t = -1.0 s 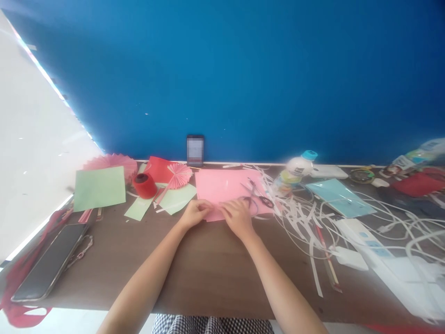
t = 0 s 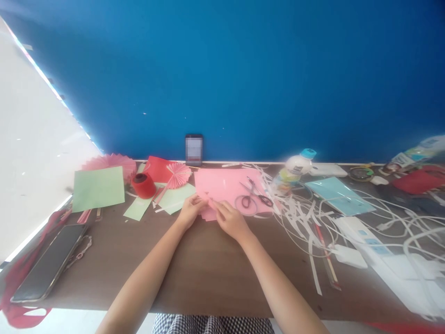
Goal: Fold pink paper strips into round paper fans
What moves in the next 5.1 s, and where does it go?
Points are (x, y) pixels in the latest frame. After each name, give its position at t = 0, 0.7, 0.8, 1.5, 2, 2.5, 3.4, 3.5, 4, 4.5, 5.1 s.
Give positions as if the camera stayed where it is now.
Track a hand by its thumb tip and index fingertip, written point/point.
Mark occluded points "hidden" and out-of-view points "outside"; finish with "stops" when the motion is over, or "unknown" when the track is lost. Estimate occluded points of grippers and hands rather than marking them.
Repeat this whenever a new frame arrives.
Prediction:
left hand: (208, 201)/(209, 193) (205, 195)/(207, 195) (201, 193)/(204, 193) (199, 193)/(201, 192) (205, 197)/(206, 196) (205, 196)/(204, 194) (204, 200)/(204, 197) (204, 201)/(205, 197) (204, 201)/(205, 202) (207, 205)/(210, 202) (207, 202)/(209, 202)
right hand: (221, 210)/(210, 201) (219, 211)/(207, 200) (220, 210)/(210, 201) (219, 206)/(213, 203) (218, 210)/(211, 202) (217, 207)/(213, 202) (224, 205)/(222, 202) stops

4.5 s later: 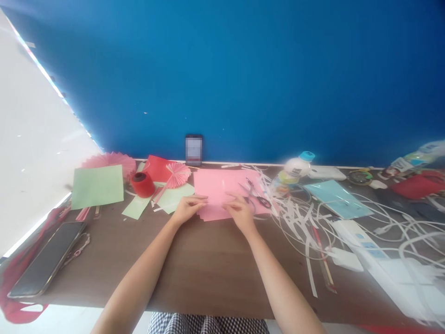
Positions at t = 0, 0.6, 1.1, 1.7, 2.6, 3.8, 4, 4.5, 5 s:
pleated pink paper strip: (216, 198) (216, 198) (215, 198) (214, 199) (212, 198) stops
left hand: (205, 205)/(208, 203) (206, 202)/(207, 202) (205, 199)/(197, 198) (206, 199)/(199, 195) (203, 195)/(205, 191) (196, 190)/(198, 192) (193, 189)/(199, 193) (200, 192)/(202, 192) (202, 195)/(202, 196)
right hand: (223, 205)/(222, 205) (222, 203)/(222, 203) (221, 202)/(222, 203) (223, 202)/(232, 193) (222, 200)/(223, 198) (216, 208)/(216, 209) (220, 207)/(219, 209) (218, 208)/(217, 208) (218, 205)/(215, 203)

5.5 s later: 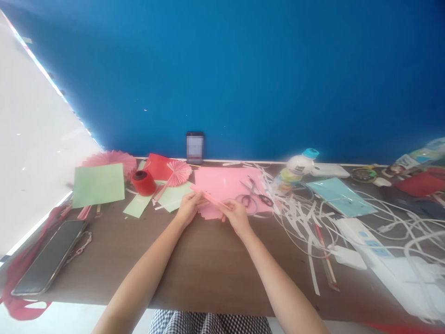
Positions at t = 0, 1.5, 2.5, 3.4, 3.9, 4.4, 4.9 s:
left hand: (202, 192)/(206, 194) (213, 204)/(211, 204) (212, 204)/(209, 204) (210, 201)/(213, 202) (214, 207)/(217, 205) (214, 207)/(215, 208) (210, 203)/(212, 199)
right hand: (219, 204)/(220, 207) (219, 207)/(215, 204) (217, 207)/(213, 205) (221, 206)/(213, 200) (220, 206)/(216, 207) (219, 208)/(215, 209) (220, 211)/(210, 203)

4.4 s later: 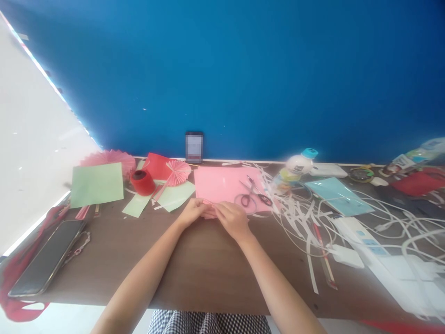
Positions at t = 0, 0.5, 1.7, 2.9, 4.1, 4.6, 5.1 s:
left hand: (213, 206)/(214, 207) (209, 203)/(211, 198) (210, 197)/(210, 202) (201, 191)/(201, 195) (205, 195)/(205, 195) (205, 195)/(204, 195) (209, 198)/(202, 193)
right hand: (219, 207)/(214, 208) (219, 210)/(209, 202) (213, 207)/(215, 214) (219, 204)/(218, 203) (217, 205)/(214, 199) stops

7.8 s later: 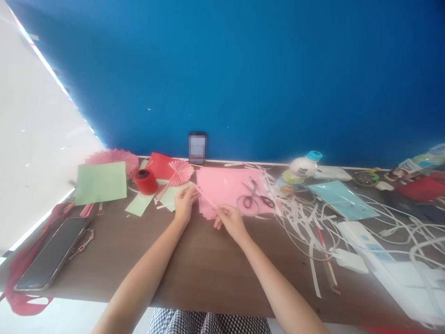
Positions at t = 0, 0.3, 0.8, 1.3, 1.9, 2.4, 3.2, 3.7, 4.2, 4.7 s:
left hand: (193, 187)/(193, 186) (194, 187)/(191, 185) (198, 189)/(198, 189) (201, 191)/(204, 188) (195, 188)/(196, 188) (198, 190)/(196, 186) (197, 189)/(193, 187) (201, 192)/(201, 190) (194, 189)/(193, 189) (197, 191)/(194, 191)
right hand: (215, 207)/(215, 213) (215, 207)/(214, 211) (218, 206)/(218, 212) (222, 205)/(222, 210) (217, 208)/(217, 213) (216, 209)/(218, 215) (213, 211)/(214, 215) (215, 211)/(211, 219) (216, 210)/(217, 205) (218, 205)/(220, 203)

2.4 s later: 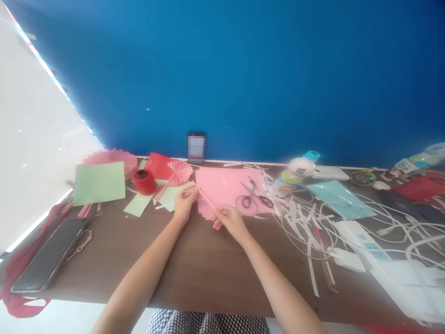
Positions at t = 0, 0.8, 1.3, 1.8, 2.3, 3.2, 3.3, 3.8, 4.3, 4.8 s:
left hand: (197, 190)/(195, 186) (196, 189)/(192, 187) (200, 192)/(200, 191) (193, 189)/(192, 189) (196, 191)/(193, 192) (196, 191)/(194, 191) (196, 190)/(194, 191) (198, 192)/(196, 193) (211, 199)/(210, 198) (209, 197)/(208, 194)
right hand: (215, 209)/(217, 215) (212, 211)/(213, 215) (214, 211)/(210, 219) (215, 211)/(216, 205) (217, 205)/(219, 203) (219, 204)/(218, 205) stops

